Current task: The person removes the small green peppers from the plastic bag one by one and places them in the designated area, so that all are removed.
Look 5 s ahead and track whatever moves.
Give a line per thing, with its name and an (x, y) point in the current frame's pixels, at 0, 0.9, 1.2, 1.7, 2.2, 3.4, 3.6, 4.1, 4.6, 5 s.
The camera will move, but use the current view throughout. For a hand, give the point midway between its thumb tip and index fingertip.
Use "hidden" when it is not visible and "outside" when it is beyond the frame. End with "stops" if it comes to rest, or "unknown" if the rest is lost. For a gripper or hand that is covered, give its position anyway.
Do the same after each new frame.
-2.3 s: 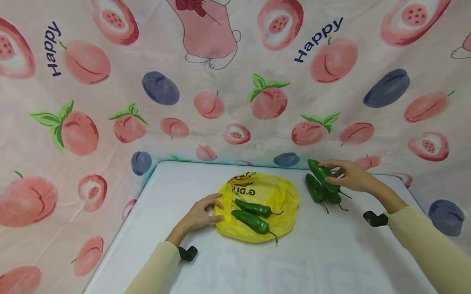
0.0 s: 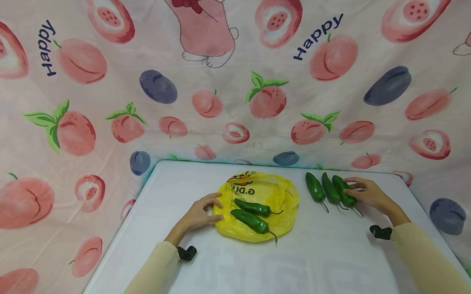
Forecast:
right hand: (343, 186) (342, 186) (342, 186) (348, 184) (347, 181) (328, 172) (322, 171) (309, 171) (292, 172) (277, 175)

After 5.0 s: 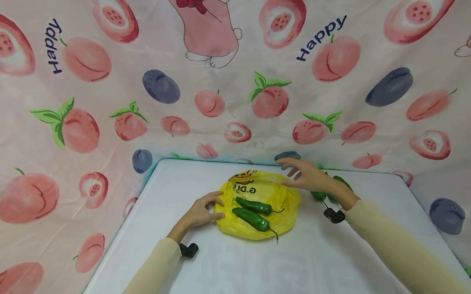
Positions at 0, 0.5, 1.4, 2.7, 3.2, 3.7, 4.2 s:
right hand: (279, 174) (265, 179) (251, 192) (251, 206) (250, 206) (250, 203) (251, 198)

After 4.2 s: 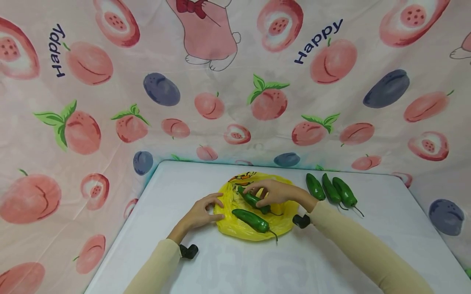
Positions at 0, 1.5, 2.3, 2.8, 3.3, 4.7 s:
small green pepper: (254, 200) (269, 200) (296, 210) (313, 218) (322, 223) (319, 223)
right hand: (250, 200) (267, 197) (295, 206) (312, 214) (320, 217) (317, 214)

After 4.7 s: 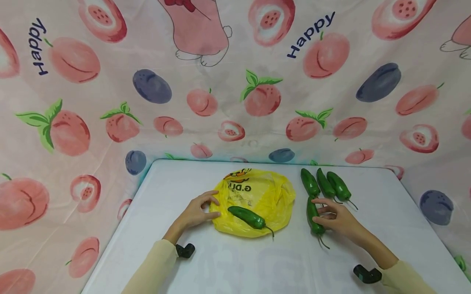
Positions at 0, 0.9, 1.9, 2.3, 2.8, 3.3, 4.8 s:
right hand: (312, 209) (312, 209) (315, 210) (314, 211) (315, 211) (319, 208) (277, 199)

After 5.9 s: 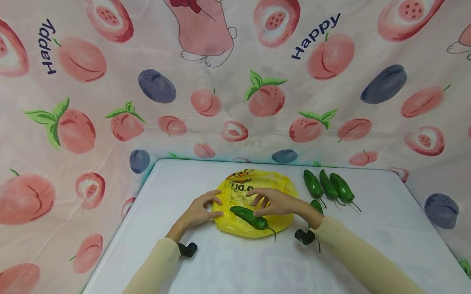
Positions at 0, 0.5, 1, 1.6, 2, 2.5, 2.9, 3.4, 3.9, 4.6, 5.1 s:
small green pepper: (249, 217) (249, 217) (249, 217) (249, 216) (249, 213) (253, 208) (257, 204) (270, 203) (292, 202) (322, 206) (335, 212)
right hand: (251, 205) (247, 213) (248, 215) (249, 217) (250, 212) (253, 207) (258, 202) (272, 202) (295, 202) (325, 203) (339, 208)

